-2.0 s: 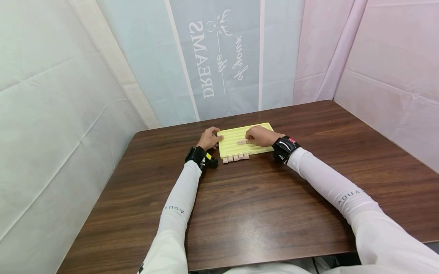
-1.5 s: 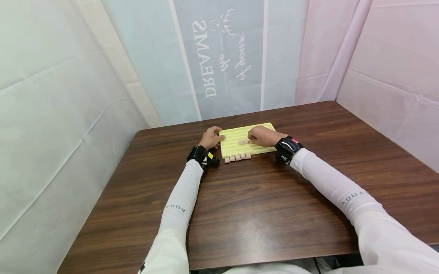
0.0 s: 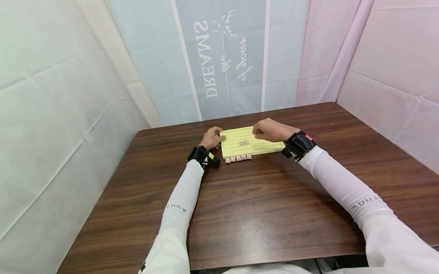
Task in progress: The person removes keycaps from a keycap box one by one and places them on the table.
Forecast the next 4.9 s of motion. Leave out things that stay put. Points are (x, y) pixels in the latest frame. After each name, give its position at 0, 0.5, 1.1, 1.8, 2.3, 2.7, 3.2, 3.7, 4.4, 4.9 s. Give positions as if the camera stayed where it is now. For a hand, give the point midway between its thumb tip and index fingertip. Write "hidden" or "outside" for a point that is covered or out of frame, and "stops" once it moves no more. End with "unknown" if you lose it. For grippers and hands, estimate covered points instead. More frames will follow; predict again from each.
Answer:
beige keycap: (255, 136) (255, 140) (254, 145) (253, 151) (252, 153) stops
right hand: (258, 136) (258, 141) (257, 147) (256, 153) (257, 155) stops

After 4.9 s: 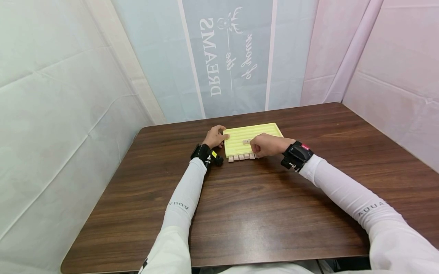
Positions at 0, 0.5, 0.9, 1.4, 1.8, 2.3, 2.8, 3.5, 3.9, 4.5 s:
right hand: (260, 156) (262, 153) (265, 149) (270, 142) (272, 138) (266, 134) (261, 132) (254, 137) (251, 140) (251, 142)

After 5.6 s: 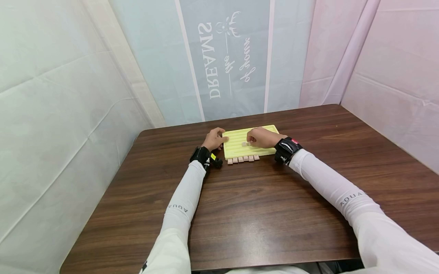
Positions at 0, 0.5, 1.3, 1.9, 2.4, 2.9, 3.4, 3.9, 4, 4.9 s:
beige keycap: (249, 143) (250, 142) (253, 139) (257, 141) (259, 144) (260, 147) (260, 149) (261, 153) stops
right hand: (252, 144) (253, 143) (256, 140) (259, 142) (261, 147) (263, 149) (264, 151) (266, 153) stops

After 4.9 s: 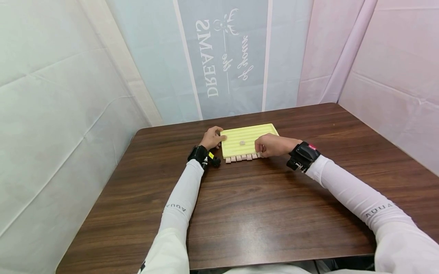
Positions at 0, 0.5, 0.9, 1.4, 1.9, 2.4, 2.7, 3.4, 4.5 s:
right hand: (263, 155) (263, 155) (263, 155) (263, 155) (264, 151) (267, 147) (269, 144) (264, 134) (244, 138)

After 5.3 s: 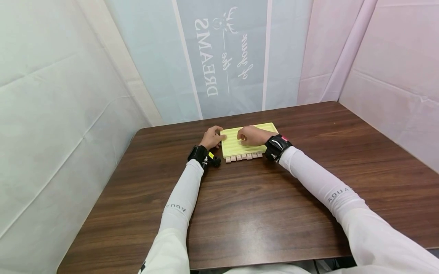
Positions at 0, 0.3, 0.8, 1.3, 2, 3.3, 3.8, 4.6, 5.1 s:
beige keycap: (242, 142) (242, 142) (242, 142) (242, 142) (245, 140) (258, 139) (265, 143) (265, 149) (265, 152)
right hand: (242, 142) (243, 142) (244, 143) (244, 142) (246, 141) (260, 140) (267, 145) (269, 151) (269, 153)

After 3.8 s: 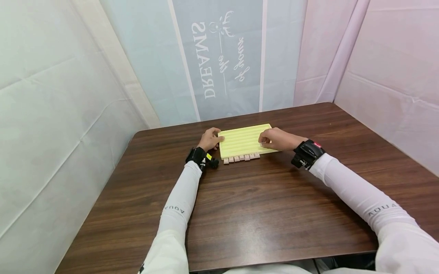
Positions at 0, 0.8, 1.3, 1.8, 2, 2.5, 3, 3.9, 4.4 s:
beige keycap: (261, 144) (261, 150) (261, 153) stops
right hand: (264, 145) (266, 152) (265, 154) (265, 154) (265, 155) (265, 154) (265, 154) (265, 155) (263, 151)

